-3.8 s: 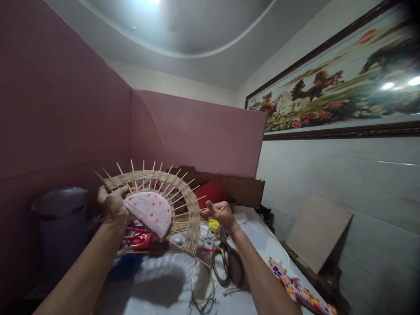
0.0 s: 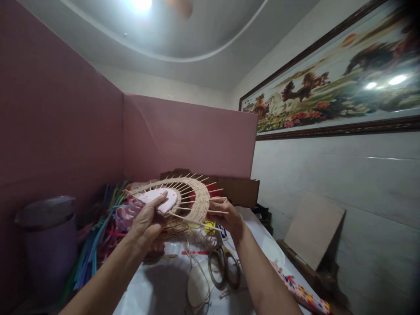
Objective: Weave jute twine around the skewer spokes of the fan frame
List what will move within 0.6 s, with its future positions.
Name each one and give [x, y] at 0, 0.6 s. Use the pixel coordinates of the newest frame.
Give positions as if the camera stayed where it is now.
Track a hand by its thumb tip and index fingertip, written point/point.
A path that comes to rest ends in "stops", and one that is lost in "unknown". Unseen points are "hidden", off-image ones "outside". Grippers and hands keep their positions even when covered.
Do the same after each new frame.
semicircular skewer fan frame with woven jute: [175, 197] [167, 185]
left hand: [169, 196]/[168, 191] [161, 190]/[163, 184]

